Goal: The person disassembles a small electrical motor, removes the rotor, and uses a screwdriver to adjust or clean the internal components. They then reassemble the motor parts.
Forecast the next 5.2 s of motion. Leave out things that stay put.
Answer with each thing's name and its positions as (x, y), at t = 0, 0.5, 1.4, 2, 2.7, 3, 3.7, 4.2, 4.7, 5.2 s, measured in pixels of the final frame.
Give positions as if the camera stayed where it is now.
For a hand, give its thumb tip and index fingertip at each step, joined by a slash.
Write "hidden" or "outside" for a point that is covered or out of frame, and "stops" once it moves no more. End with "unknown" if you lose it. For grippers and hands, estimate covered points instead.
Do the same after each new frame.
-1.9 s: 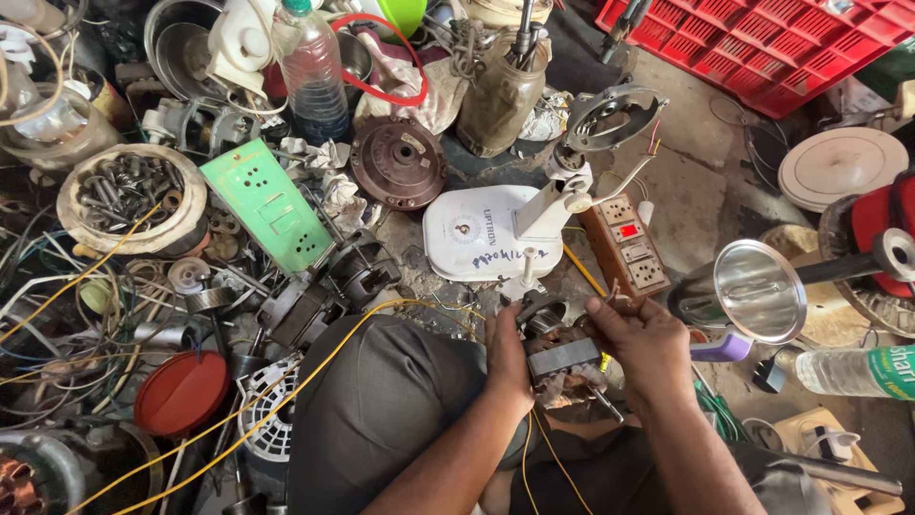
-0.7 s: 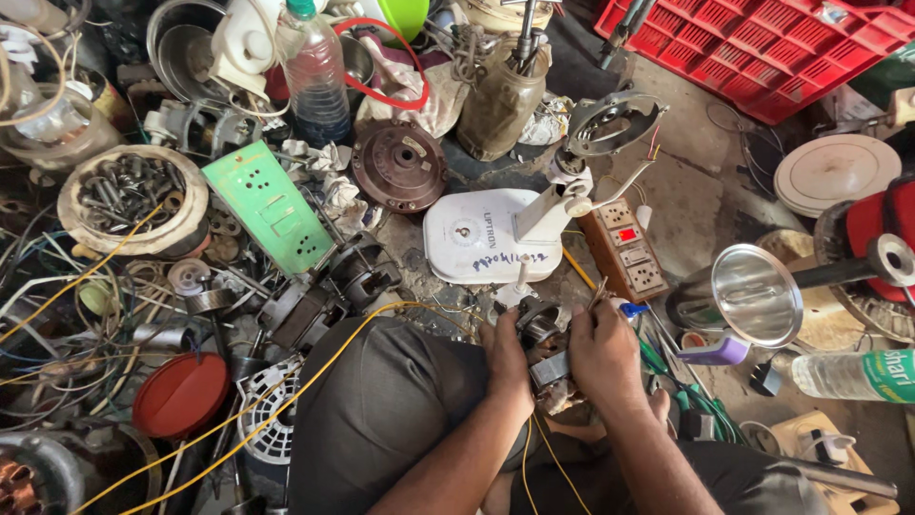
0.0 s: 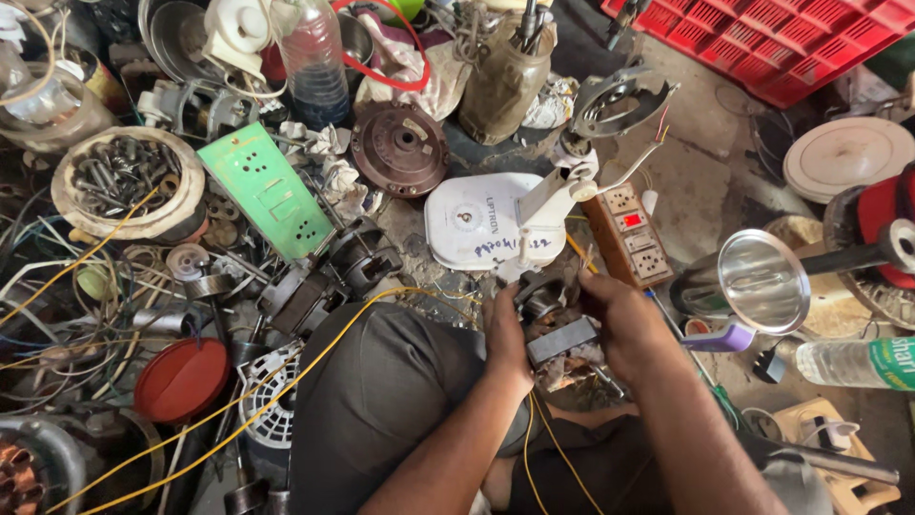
motor stator with copper windings: (562, 345) (564, 347) (565, 350) (569, 357) (564, 354) (558, 342) (569, 329) (580, 314) (589, 326) (585, 347)
rotor with steel shaft: (548, 310) (546, 312) (548, 315) (549, 319) (545, 317) (538, 309) (542, 303) (554, 291) (561, 308) (541, 342)
metal motor end housing with white gearbox: (535, 295) (535, 293) (534, 297) (536, 300) (531, 298) (526, 294) (525, 290) (538, 281) (542, 294) (479, 338)
left hand: (508, 286)/(516, 284) (510, 288)/(525, 287) (508, 291)/(514, 288) (512, 294)/(511, 288) (512, 295)/(514, 293) (500, 291)/(517, 289) (502, 288)/(532, 281) (513, 280)/(547, 270) (522, 289)/(564, 285) (479, 452)/(429, 394)
right hand: (584, 271)/(569, 277) (579, 282)/(568, 295) (573, 287)/(567, 295) (574, 307)/(570, 301) (564, 300)/(567, 293) (601, 290)/(600, 272) (567, 375)/(602, 304) (577, 360)/(615, 287) (579, 375)/(615, 289) (622, 397)/(579, 297)

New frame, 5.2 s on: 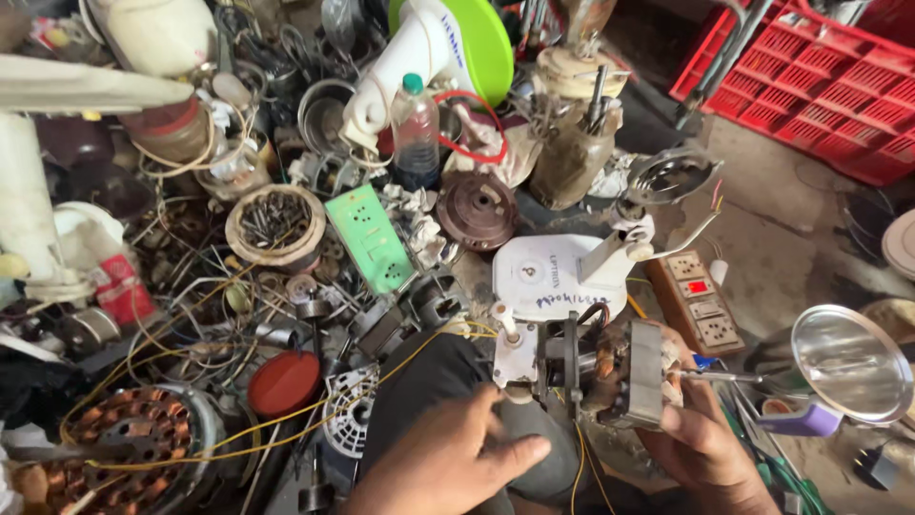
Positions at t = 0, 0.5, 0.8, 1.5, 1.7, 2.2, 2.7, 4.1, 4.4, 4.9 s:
motor stator with copper windings: (638, 373) (696, 377) (627, 369) (605, 375) (605, 381) (623, 383) (615, 381) (623, 382) (632, 377) (624, 368)
rotor with steel shaft: (598, 366) (682, 369) (599, 363) (585, 367) (585, 374) (584, 379) (574, 378) (591, 385) (597, 378) (590, 375)
metal motor end housing with white gearbox: (543, 358) (635, 358) (555, 361) (557, 375) (557, 376) (551, 379) (538, 376) (564, 385) (571, 379) (563, 382)
left hand: (538, 452)/(498, 405) (674, 380)/(633, 279) (619, 308)/(630, 291) (574, 348)/(576, 311) (570, 362)/(590, 325) (547, 363)/(578, 340) (535, 353)/(524, 346) (547, 356)/(576, 349) (547, 349)/(586, 345) (530, 372)/(575, 355)
right hand: (668, 416)/(636, 333) (740, 411)/(675, 347) (665, 396)/(624, 338) (639, 394)/(597, 339) (640, 406)/(599, 343) (662, 410)/(606, 340) (655, 403)/(601, 339) (663, 410)/(601, 337) (669, 407)/(612, 330) (660, 405)/(614, 321)

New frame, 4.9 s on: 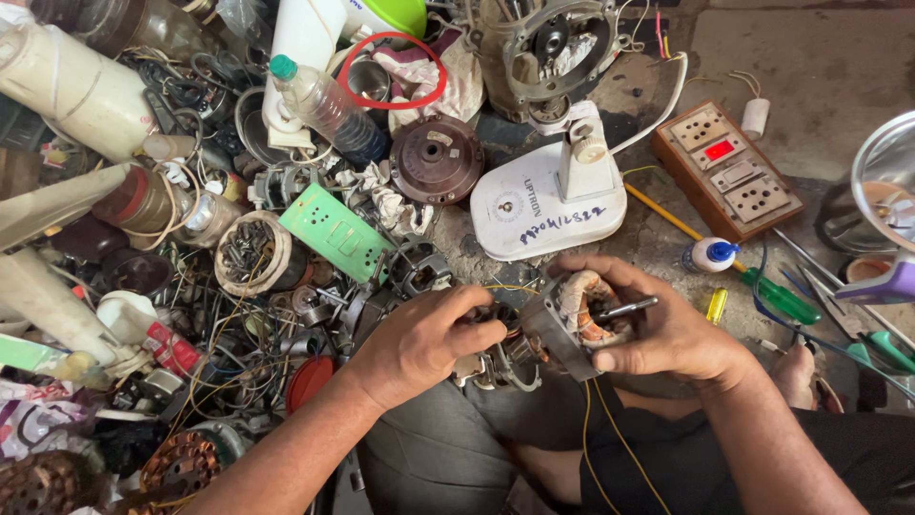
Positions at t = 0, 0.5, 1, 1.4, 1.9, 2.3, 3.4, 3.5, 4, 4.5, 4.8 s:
motor stator with copper windings: (569, 325) (565, 317) (557, 313) (563, 308) (557, 319) (565, 318) (580, 321) (576, 319) (581, 321) (628, 309) (625, 289)
left hand: (475, 350)/(501, 327) (468, 338)/(508, 320) (478, 349)/(500, 321) (475, 335)/(501, 315) (471, 340)/(493, 306) (471, 335)/(491, 306) (487, 343)/(518, 337) (479, 338)/(510, 331) (474, 344)/(497, 315) (470, 354)/(464, 277) (465, 352)/(483, 305)
right hand: (603, 367)/(564, 265) (602, 336)/(573, 257) (588, 331)/(578, 255) (609, 306)/(581, 260) (602, 323)/(579, 264) (606, 322)/(579, 258) (613, 295)/(593, 254) (613, 287)/(595, 258) (641, 280)/(611, 262) (672, 250)/(619, 251) (676, 253)/(619, 250)

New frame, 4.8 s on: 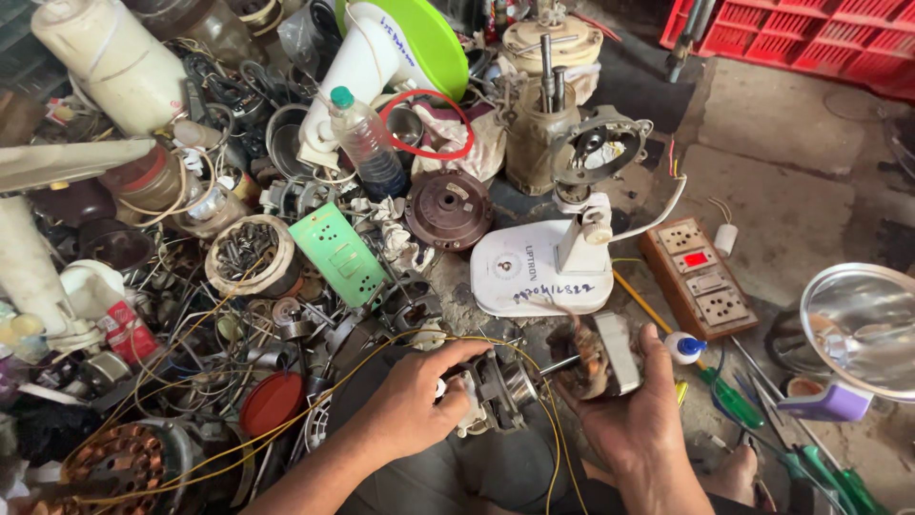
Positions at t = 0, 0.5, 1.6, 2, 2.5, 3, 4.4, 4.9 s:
motor stator with copper windings: (606, 356) (574, 368) (558, 390) (558, 394) (570, 393) (591, 389) (617, 393) (699, 421)
rotor with steel shaft: (520, 383) (517, 385) (533, 394) (535, 396) (550, 395) (568, 384) (582, 376) (581, 368)
metal motor end housing with white gearbox: (488, 392) (485, 398) (489, 405) (490, 404) (515, 398) (524, 382) (547, 362) (548, 358)
left hand: (460, 387)/(483, 347) (462, 390)/(485, 351) (468, 399)/(484, 360) (466, 396)/(484, 364) (519, 483)/(443, 388) (496, 367)/(520, 353) (532, 324)/(553, 322) (527, 320)/(543, 342)
right hand: (653, 332)/(605, 321) (612, 340)/(585, 334) (597, 362)/(563, 355) (590, 372)/(559, 362) (599, 372)/(570, 361) (626, 375)/(624, 349) (643, 443)/(695, 347) (774, 495)/(769, 359)

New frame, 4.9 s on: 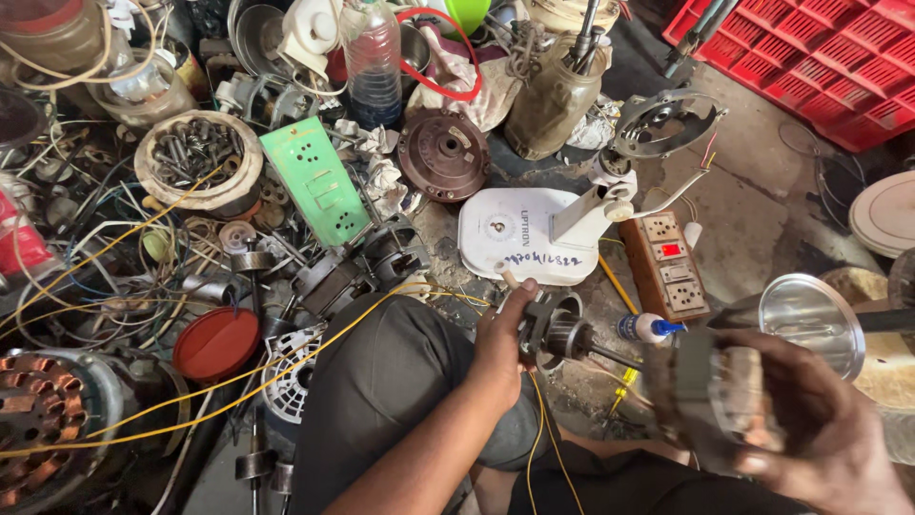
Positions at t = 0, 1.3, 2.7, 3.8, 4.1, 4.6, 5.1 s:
motor stator with copper windings: (708, 399) (697, 480) (562, 509) (562, 509) (554, 501) (565, 502) (591, 484)
rotor with steel shaft: (572, 339) (566, 323) (632, 389) (603, 376) stops
left hand: (528, 286)/(535, 310) (498, 284)/(519, 283) (543, 283)/(544, 285) (500, 283)/(546, 290) stops
right hand: (747, 465)/(747, 348) (683, 452)/(703, 408) (608, 407)/(636, 354) (635, 496)/(629, 458) (581, 501)/(576, 461) outside/(594, 462) outside/(613, 447)

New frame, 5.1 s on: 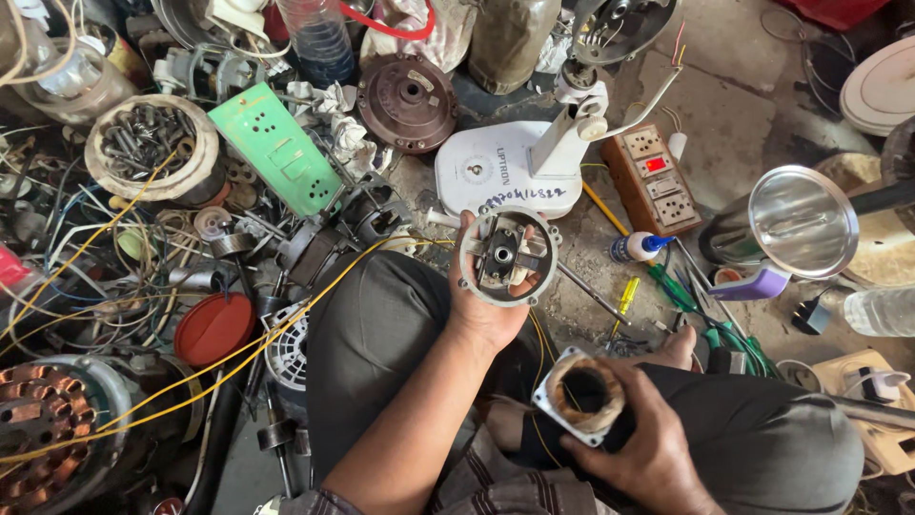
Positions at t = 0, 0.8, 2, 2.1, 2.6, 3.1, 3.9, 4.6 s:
motor stator with copper windings: (582, 395) (552, 417) (552, 417) (552, 417) (543, 408) (601, 337) (562, 281) (527, 259)
rotor with steel shaft: (579, 285) (585, 319) (553, 415) (553, 420) (550, 360) (608, 282) (642, 247) (632, 303)
metal motor end housing with white gearbox: (508, 257) (544, 337) (416, 291) (415, 290) (380, 303) (532, 423) (508, 420) (508, 420)
left hand: (463, 218)/(516, 215) (513, 259)/(568, 278) (368, 216)/(476, 222) (366, 218)/(471, 223) (323, 231)/(392, 254) (549, 446)/(510, 388) (592, 315)/(542, 250) (513, 268)/(523, 229)
right hand: (565, 438)/(603, 359) (577, 317)/(587, 265) (550, 443)/(551, 382) (548, 445)/(554, 386) (550, 370)/(556, 334) (616, 256)/(596, 283) (681, 239)/(630, 231) (601, 331)/(630, 272)

